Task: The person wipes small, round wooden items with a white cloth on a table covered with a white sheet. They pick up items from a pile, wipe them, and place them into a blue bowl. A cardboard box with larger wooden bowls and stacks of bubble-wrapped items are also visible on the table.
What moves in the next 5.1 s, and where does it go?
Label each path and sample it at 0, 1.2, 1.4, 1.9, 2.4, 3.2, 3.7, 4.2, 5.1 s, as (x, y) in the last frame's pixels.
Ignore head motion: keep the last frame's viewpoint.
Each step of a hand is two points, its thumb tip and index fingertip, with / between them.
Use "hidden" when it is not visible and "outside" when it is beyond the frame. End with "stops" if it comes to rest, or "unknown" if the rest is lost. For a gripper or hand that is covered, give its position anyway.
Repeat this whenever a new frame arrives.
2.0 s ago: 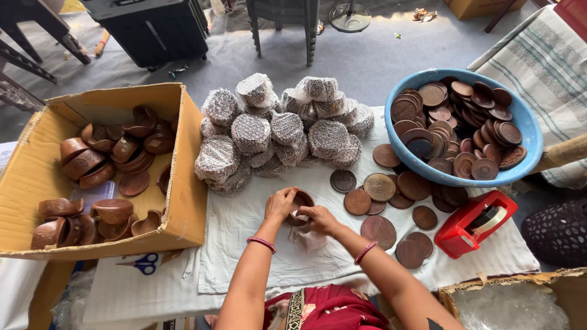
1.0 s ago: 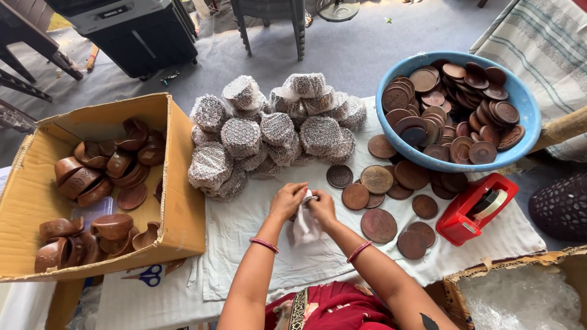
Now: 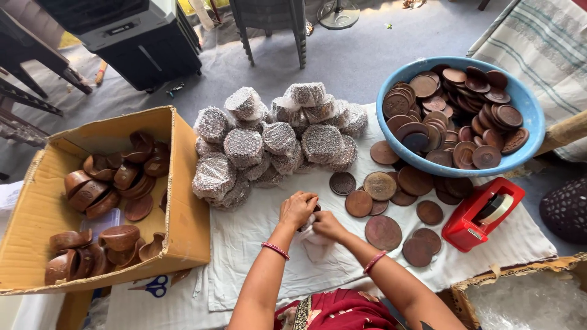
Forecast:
small brown wooden bowl: (309, 218) (305, 215) (300, 224) (301, 223) (301, 223) (295, 206) (295, 213) (294, 210) (298, 205)
white wiping cloth: (314, 236) (312, 247) (306, 235) (315, 236) (307, 234) (296, 208) (293, 210) (290, 208) (294, 216)
left hand: (316, 198)/(315, 197) (300, 195)/(303, 196) (302, 196)/(303, 199) (307, 196)/(306, 200) (301, 197)/(302, 198) (283, 198)/(285, 191) stops
right hand: (314, 225)/(311, 223) (305, 228)/(298, 223) (309, 218)/(305, 211) (315, 211)/(313, 217) (304, 220)/(301, 211) (303, 213)/(307, 212) (295, 211)/(294, 210) (294, 211)/(290, 212) (292, 213)/(298, 207)

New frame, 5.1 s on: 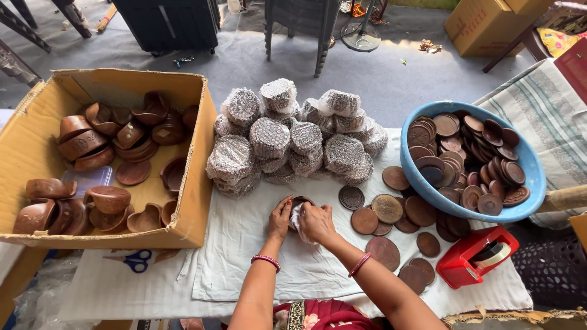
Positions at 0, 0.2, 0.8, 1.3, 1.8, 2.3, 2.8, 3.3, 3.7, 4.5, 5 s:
small brown wooden bowl: (300, 209) (303, 207) (299, 213) (312, 207) (324, 211) (281, 210) (277, 207) stops
white wiping cloth: (299, 220) (296, 211) (298, 216) (312, 222) (316, 243) (360, 210) (336, 206) (326, 213) (322, 214) (323, 220) (319, 214)
dark round wooden coaster: (351, 197) (351, 197) (351, 197) (351, 197) (351, 197) (349, 193) (316, 215) (314, 213) (315, 215) (312, 217) (310, 217)
left hand: (289, 201)/(292, 196) (288, 200)/(291, 196) (289, 201)/(290, 198) (307, 198)/(306, 192) (328, 210)/(326, 198) (280, 202)/(269, 194) (303, 204)/(322, 209) (305, 209)/(314, 208) (299, 207)/(312, 214) (306, 211)/(313, 208) (303, 210)/(310, 207)
right hand: (299, 217)/(304, 212) (296, 218)/(291, 211) (300, 216)/(303, 212) (313, 225)/(304, 221) (320, 227)/(315, 221) (338, 201)/(355, 188) (318, 221)/(322, 208) (316, 223)/(316, 212) (312, 222)/(311, 214) (321, 230)/(320, 221) (317, 224)/(316, 217)

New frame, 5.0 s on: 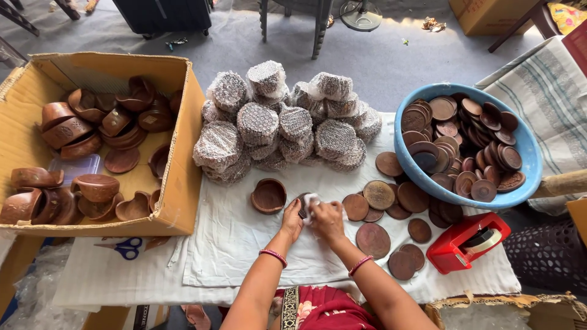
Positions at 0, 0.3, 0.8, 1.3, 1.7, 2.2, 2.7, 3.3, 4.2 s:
white wiping cloth: (314, 204) (314, 205) (307, 206) (305, 205) (315, 208) (311, 210) (309, 207) (315, 212) (311, 215)
left hand: (298, 199)/(305, 196) (298, 199)/(306, 196) (298, 200)/(306, 197) (285, 194)/(308, 195) (284, 193)/(310, 193) (286, 196)/(307, 196) (285, 196)/(307, 197) (284, 196)/(306, 195) (299, 200)/(306, 197)

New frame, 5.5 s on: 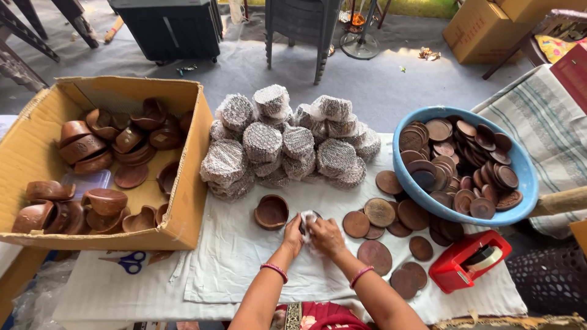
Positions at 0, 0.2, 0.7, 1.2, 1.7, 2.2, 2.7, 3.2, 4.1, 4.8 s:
left hand: (299, 214)/(306, 211) (292, 207)/(308, 213) (286, 208)/(308, 209) (286, 208)/(306, 209) (287, 208)/(309, 209) (290, 208)/(309, 210) (291, 209)/(308, 212) (289, 209)/(308, 211) (293, 209)/(308, 215) (301, 211)/(309, 212)

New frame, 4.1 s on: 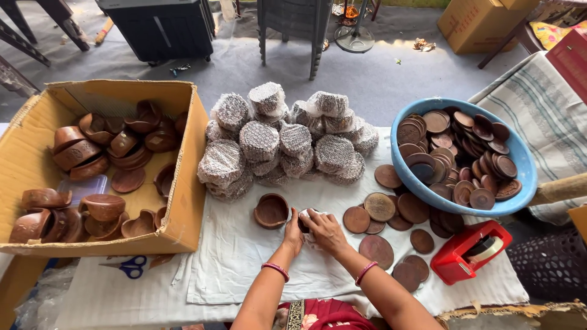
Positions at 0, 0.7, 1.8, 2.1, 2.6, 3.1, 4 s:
right hand: (311, 228)/(305, 208) (312, 234)/(307, 220) (307, 231)/(301, 213) (308, 226)/(302, 210) (314, 231)/(309, 218) (307, 236)/(302, 219) (309, 232)/(304, 220)

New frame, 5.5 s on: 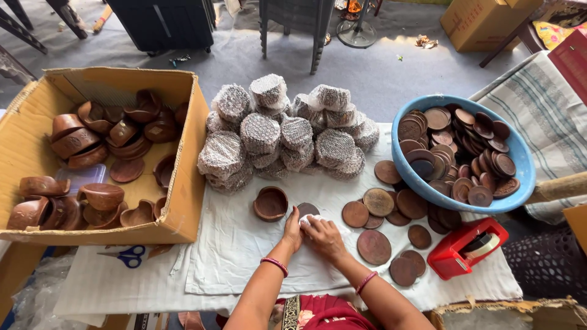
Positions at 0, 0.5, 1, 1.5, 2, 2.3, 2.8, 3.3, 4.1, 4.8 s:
white wiping cloth: (307, 220) (308, 216) (307, 209) (306, 207) (305, 207) (303, 208) (306, 205) (312, 204) (312, 215) (306, 212)
right hand: (310, 229)/(305, 218) (308, 228)/(304, 213) (305, 223)/(301, 208) (306, 222)/(301, 207) (308, 222)/(303, 206) (305, 224)/(300, 207) (306, 223)/(301, 205) (304, 224)/(300, 205) (312, 231)/(306, 218) (308, 225)/(303, 212)

